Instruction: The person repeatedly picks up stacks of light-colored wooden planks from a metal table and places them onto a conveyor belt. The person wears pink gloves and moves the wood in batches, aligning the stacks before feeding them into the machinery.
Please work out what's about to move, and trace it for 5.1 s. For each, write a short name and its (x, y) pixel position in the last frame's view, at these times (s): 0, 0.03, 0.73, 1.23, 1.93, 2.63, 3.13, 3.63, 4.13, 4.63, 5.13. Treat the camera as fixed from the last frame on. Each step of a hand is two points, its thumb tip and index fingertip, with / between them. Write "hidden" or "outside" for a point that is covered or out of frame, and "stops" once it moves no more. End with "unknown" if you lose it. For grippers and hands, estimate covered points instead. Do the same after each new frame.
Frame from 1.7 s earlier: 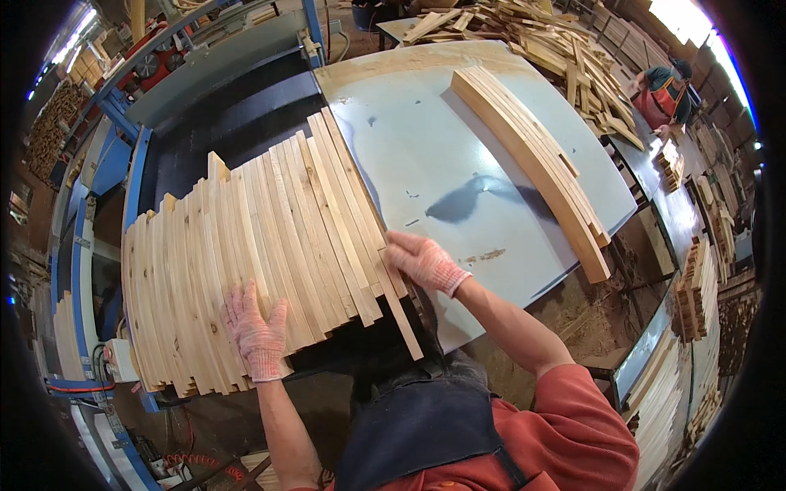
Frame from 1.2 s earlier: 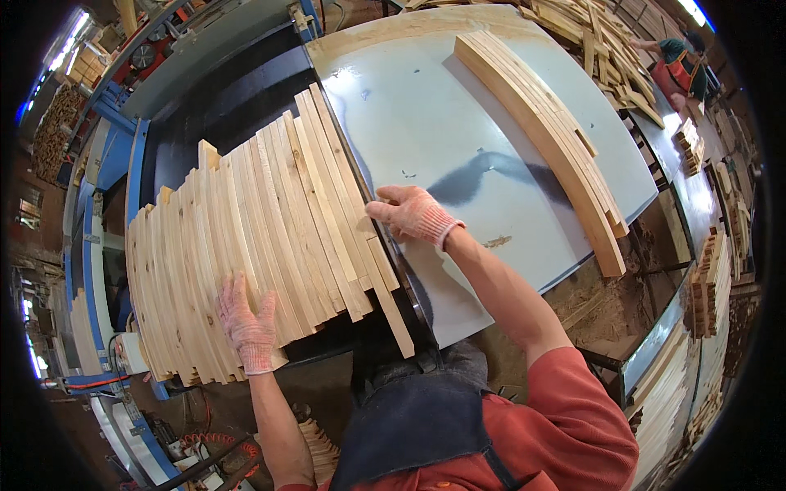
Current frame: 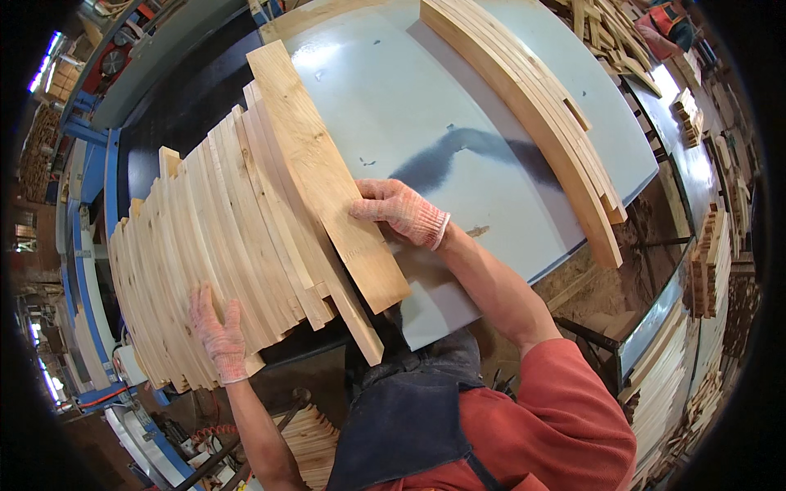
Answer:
single pale wooden plank: (325, 178) (326, 178) (326, 173) (306, 187) (325, 169) (235, 81) (235, 81) hidden hidden hidden hidden
small bundle of long wooden planks: (538, 113) (538, 113) (538, 113) (538, 113) (538, 113) (538, 113) (538, 113) (532, 101) (488, 132) (410, 156) (454, 196)
left hand: (234, 303)/(205, 284) (233, 303)/(204, 284) (234, 305)/(205, 286) (209, 316)/(176, 306) (135, 353)/(117, 364) (220, 402)/(232, 378) (304, 385)/(328, 365) (418, 361)/(428, 334) (440, 351)/(448, 325) (396, 388)/(414, 361) (434, 404)/(452, 386)
right hand: (350, 208)/(337, 197) (350, 207)/(337, 196) (352, 207)/(340, 198) (327, 213)/(333, 201) (342, 169)/(347, 159) (326, 197)/(343, 172) (496, 268)/(513, 238) (537, 130)/(561, 87) (479, 142)/(503, 90) (397, 159)/(431, 101) (541, 244)/(577, 207)

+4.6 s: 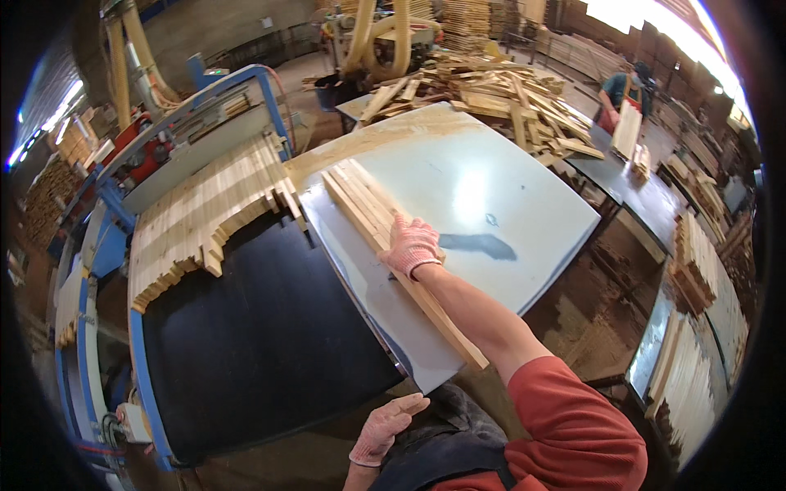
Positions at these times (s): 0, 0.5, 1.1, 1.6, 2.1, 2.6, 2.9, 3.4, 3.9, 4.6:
large batch of pale wooden planks: (683, 372) (683, 372) (683, 372) (683, 372) (683, 372) (683, 372) (689, 371) (694, 359) (664, 358) (693, 344)
left hand: (408, 416)/(419, 398) (445, 429)/(458, 419) (526, 372)/(526, 364) (499, 363)/(493, 367) (582, 312)/(578, 311) (646, 359)/(642, 361) (647, 358)/(642, 362) (655, 349)/(649, 350) (650, 322)/(643, 311) (661, 325)/(654, 322)
right hand: (385, 256)/(403, 215) (492, 284)/(513, 254) (531, 446)/(521, 455) (575, 419)/(564, 424) (605, 414)/(595, 422) (659, 427)/(655, 433) (666, 440)/(659, 448) (660, 432)/(654, 437) (670, 410)/(667, 414) (682, 380)/(673, 383)

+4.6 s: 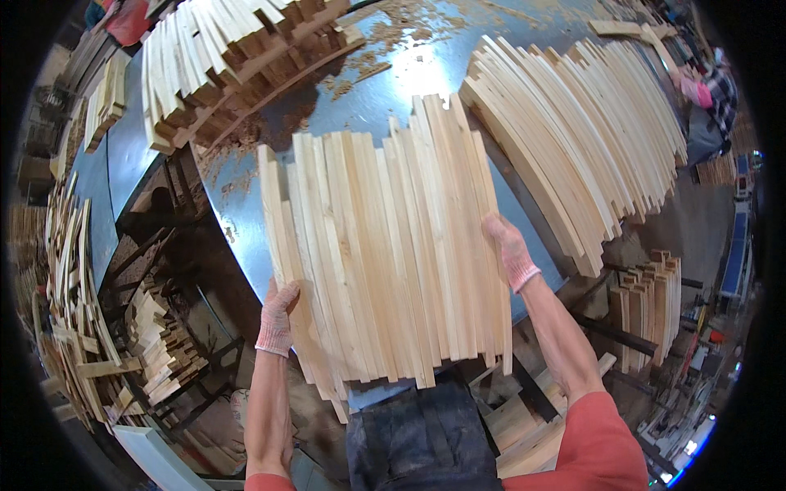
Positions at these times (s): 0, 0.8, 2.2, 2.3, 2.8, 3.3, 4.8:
large batch of pale wooden planks: (387, 252) (286, 395) outside (171, 490) (172, 488) outside outside
small bunch of knotty reddish planks: hidden hidden hidden hidden (146, 447) (148, 459) outside
left hand: (294, 286)/(292, 268) (252, 420)/(253, 386) outside outside outside outside outside
right hand: (487, 218)/(476, 214) (428, 345)/(417, 328) (141, 451)/(144, 448) (139, 448)/(141, 444) (144, 455)/(144, 440) (148, 467)/(147, 454) outside

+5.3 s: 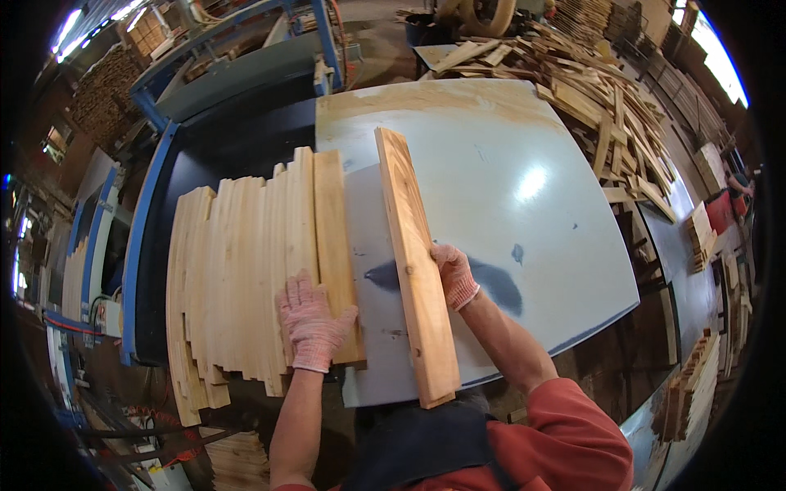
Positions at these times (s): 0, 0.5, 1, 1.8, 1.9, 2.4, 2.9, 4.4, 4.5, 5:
large batch of pale wooden planks: (260, 276) (260, 276) (260, 276) (260, 276) (260, 276) (260, 276) (251, 275) (198, 265) (190, 263) hidden
small bunch of knotty reddish planks: (415, 264) (448, 263) (443, 268) (441, 270) (440, 269) (409, 253) (334, 256) (230, 269) (222, 271) hidden
yellowish wooden plank: (335, 252) (335, 252) (314, 244) (343, 257) (343, 255) (327, 250) hidden hidden hidden hidden
left hand: (349, 311)/(319, 285) (361, 313)/(314, 283) (308, 295)/(295, 285) (339, 303)/(331, 296) (341, 305)/(326, 298) (336, 309)/(315, 296) (277, 328)/(258, 313) (167, 297)/(162, 285) (183, 294)/(175, 280) (405, 437)/(419, 423)
right hand: (433, 253)/(407, 246) (461, 243)/(426, 243) (457, 243)/(421, 243) (458, 243)/(420, 242) (458, 243)/(420, 242) (406, 236)/(415, 230) (330, 259)/(354, 233) (211, 295)/(232, 263) (210, 317)/(223, 286) (401, 436)/(407, 439)

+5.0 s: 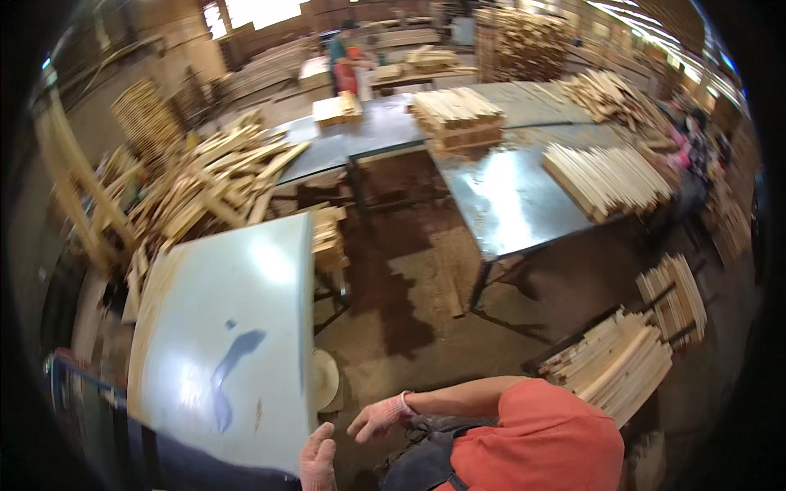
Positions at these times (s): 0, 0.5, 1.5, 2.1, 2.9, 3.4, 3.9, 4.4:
batch of short knotty wooden planks: (336, 110) (336, 110) (336, 110) (336, 110) (336, 110) (361, 111) (363, 121) (371, 145)
orange-toned wooden plank: hidden hidden hidden (346, 90) (346, 90) (363, 84) (372, 95) (385, 116)
left hand: (323, 443)/(324, 429) (386, 366)/(387, 373) (369, 249)/(366, 251) (358, 185)/(360, 190) (324, 124)/(316, 133) (349, 121)/(342, 121) (351, 138)/(342, 138) (355, 154)/(344, 159)
right hand: (362, 443)/(370, 439) (476, 352)/(480, 359) (438, 221)/(440, 229) (391, 152)/(392, 156) (372, 111)/(381, 116) (374, 111)/(386, 114) (380, 125)/(395, 126) (402, 150)/(407, 153)

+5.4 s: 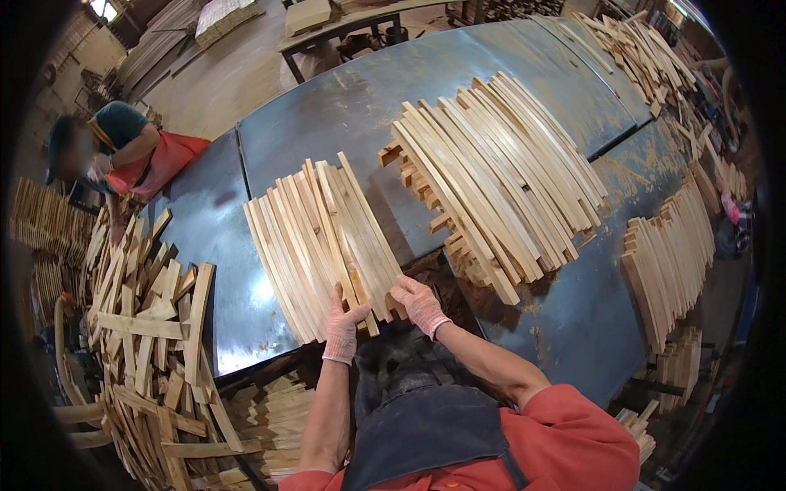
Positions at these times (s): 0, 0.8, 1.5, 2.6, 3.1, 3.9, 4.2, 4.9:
batch of short knotty wooden planks: (317, 252) (318, 247) (318, 247) (318, 247) (319, 250) (286, 375) (291, 473) outside
orange-toned wooden plank: (336, 245) (348, 240) (574, 198) (537, 214) (537, 214) (537, 214) hidden hidden
left hand: (367, 309)/(342, 284) (400, 329)/(373, 301) (499, 285)/(504, 241) (280, 289)/(265, 286) (285, 277)/(287, 274) (289, 430)/(280, 412) outside outside
right hand: (393, 289)/(393, 282) (357, 300)/(375, 279) (516, 229)/(529, 236) (394, 218)/(405, 206) (377, 230)/(378, 229) (335, 308)/(329, 304) (283, 426)/(273, 411) outside

